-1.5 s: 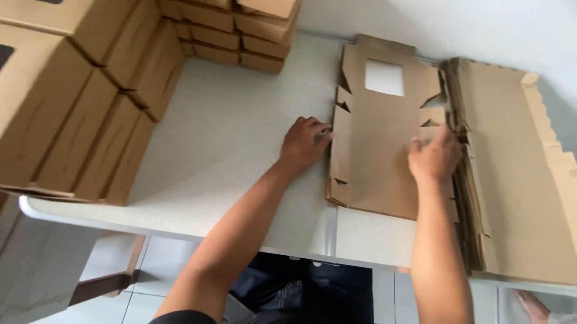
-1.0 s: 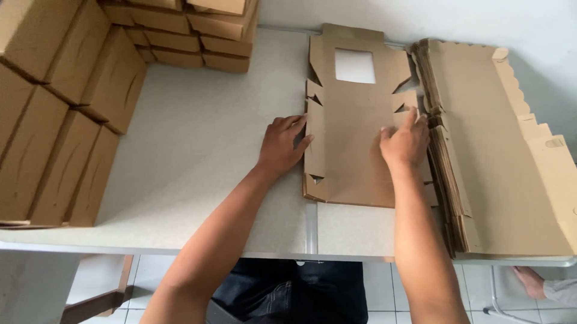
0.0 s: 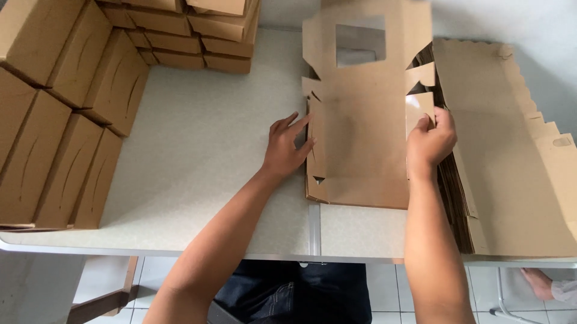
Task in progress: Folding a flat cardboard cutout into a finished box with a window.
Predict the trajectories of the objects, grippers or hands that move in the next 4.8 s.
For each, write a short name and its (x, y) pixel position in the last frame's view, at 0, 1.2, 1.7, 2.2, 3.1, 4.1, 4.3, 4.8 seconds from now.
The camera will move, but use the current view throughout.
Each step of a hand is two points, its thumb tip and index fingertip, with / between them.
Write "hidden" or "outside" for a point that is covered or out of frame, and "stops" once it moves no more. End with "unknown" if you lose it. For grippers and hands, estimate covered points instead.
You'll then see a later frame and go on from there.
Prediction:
brown cardboard box cutout with window: (365, 99) (356, 76) (367, 71) (373, 85) (376, 84) (312, 66) (308, 65) (322, 67)
left hand: (313, 139)/(311, 114) (288, 116)/(289, 97) (295, 129)/(296, 111) (300, 129)/(288, 138) (301, 145)/(314, 101) (263, 109)/(261, 99) (262, 107)/(261, 99) (273, 110)/(272, 102)
right hand: (427, 117)/(431, 112) (416, 113)/(410, 112) (434, 116)/(422, 129) (438, 109)/(434, 130) (441, 111)/(432, 112) (394, 122)/(402, 102) (385, 120)/(379, 114) (399, 126)/(391, 104)

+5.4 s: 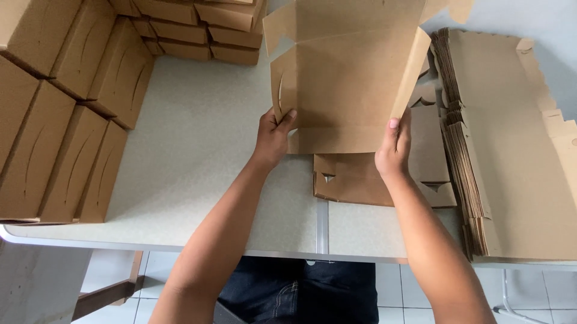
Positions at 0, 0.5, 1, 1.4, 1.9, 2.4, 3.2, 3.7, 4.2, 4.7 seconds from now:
brown cardboard box cutout with window: (347, 67) (342, 65) (336, 67) (344, 65) (359, 64) (405, 53) (389, 54) (376, 57) (362, 60) (338, 69)
left hand: (290, 114)/(293, 106) (293, 110)/(296, 104) (293, 110)/(296, 106) (296, 109)/(299, 103) (306, 110)/(306, 94) (326, 140)/(317, 101) (326, 143)/(312, 125) (318, 131)/(296, 128) (293, 108)/(295, 88) (279, 109)/(284, 109)
right hand: (397, 120)/(395, 98) (406, 120)/(409, 120) (391, 121)/(394, 120) (391, 115)/(398, 119) (404, 112)/(408, 106) (427, 113)/(426, 109) (407, 110)/(404, 106) (407, 114)/(401, 108) (393, 115)/(394, 108) (361, 144)/(375, 115)

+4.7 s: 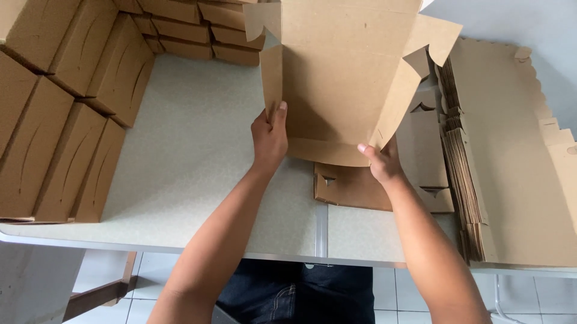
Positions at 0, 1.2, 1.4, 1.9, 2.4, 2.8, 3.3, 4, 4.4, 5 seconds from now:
brown cardboard box cutout with window: (341, 72) (355, 119) (357, 119) (353, 119) (353, 117) (347, 113) (345, 113) (358, 112) (381, 115) (379, 115)
left hand: (281, 111)/(286, 111) (308, 118)/(298, 127) (307, 114)/(296, 123) (309, 115)/(296, 121) (308, 114)/(296, 120) (306, 109)/(296, 118) (307, 108)/(294, 114) (288, 92)/(297, 101) (282, 101)/(283, 86) (311, 120)/(305, 93)
right hand: (362, 147)/(377, 118) (412, 142)/(425, 97) (417, 135)/(426, 100) (402, 138)/(410, 115) (390, 147)/(388, 125) (382, 145)/(380, 117) (374, 127)/(379, 116) (377, 119)/(396, 117) (386, 101)/(400, 102) (386, 103)/(401, 97)

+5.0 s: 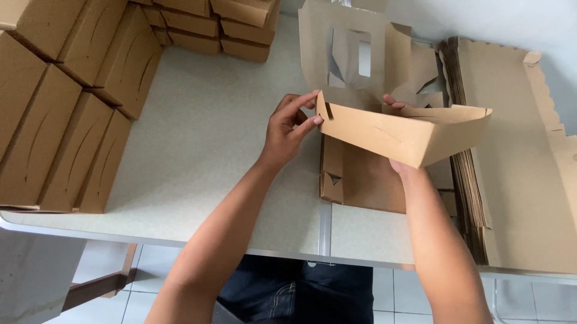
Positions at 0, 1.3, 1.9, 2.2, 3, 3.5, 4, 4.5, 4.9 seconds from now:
brown cardboard box cutout with window: (388, 115) (387, 122) (372, 107) (376, 119) (374, 125) (341, 90) (331, 83) (346, 104) (346, 98)
left hand: (319, 118)/(314, 91) (347, 150)/(331, 106) (351, 148)/(325, 110) (356, 155)/(325, 112) (341, 149)/(327, 113) (300, 134)/(301, 119) (294, 136)/(298, 112) (297, 141)/(306, 117) (298, 141)/(307, 118)
right hand: (395, 103)/(411, 98) (402, 114)/(418, 99) (405, 116)/(422, 97) (399, 118)/(415, 97) (395, 124)/(412, 97) (398, 129)/(417, 100) (448, 108)/(446, 87) (437, 115)/(431, 94) (439, 119)/(453, 86)

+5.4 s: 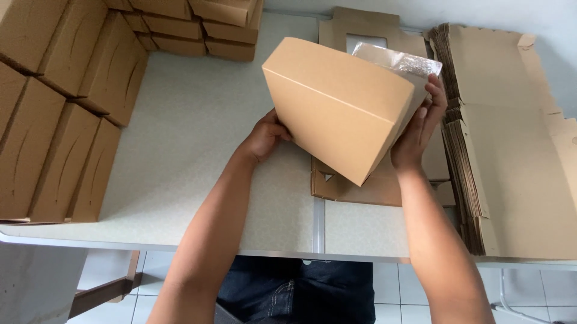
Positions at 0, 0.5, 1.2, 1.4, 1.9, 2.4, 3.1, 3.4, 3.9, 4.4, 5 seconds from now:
brown cardboard box cutout with window: (343, 106) (346, 104) (337, 100) (339, 100) (337, 99) (339, 100) (343, 99) (345, 97) (359, 91) (360, 88) (364, 86)
left hand: (287, 142)/(300, 113) (280, 135)/(292, 98) (277, 130)/(290, 107) (278, 130)/(291, 102) (276, 129)/(286, 98) (276, 129)/(283, 95) (278, 130)/(285, 97) (277, 127)/(284, 92) (283, 128)/(295, 88) (292, 129)/(300, 87) (294, 120)/(290, 81)
right hand: (425, 110)/(426, 86) (407, 132)/(418, 101) (406, 129)/(419, 102) (395, 130)/(414, 103) (404, 129)/(419, 102) (399, 129)/(413, 106) (397, 134)/(407, 109) (354, 170)/(393, 115) (370, 132)/(407, 102) (388, 123)/(399, 102) (401, 122)/(399, 106)

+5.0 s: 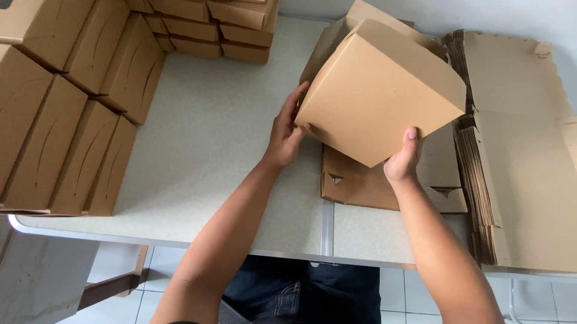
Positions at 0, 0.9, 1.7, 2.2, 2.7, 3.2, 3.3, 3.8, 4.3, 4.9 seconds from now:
brown cardboard box cutout with window: (379, 90) (367, 119) (360, 121) (363, 127) (368, 125) stops
left hand: (308, 122)/(305, 84) (305, 116)/(289, 76) (294, 109)/(290, 84) (302, 120)/(304, 94) (300, 120)/(299, 93) (299, 114)/(297, 93) (300, 113)/(298, 94) (293, 107)/(287, 100) (287, 106)/(286, 98) (289, 109)/(288, 100)
right hand: (415, 127)/(413, 111) (424, 116)/(405, 103) (414, 115)/(397, 105) (419, 114)/(401, 105) (424, 110)/(406, 103) (426, 106)/(404, 100) (425, 110)/(406, 105) (419, 122)/(409, 110) (419, 119)/(405, 104) (419, 115)/(404, 102)

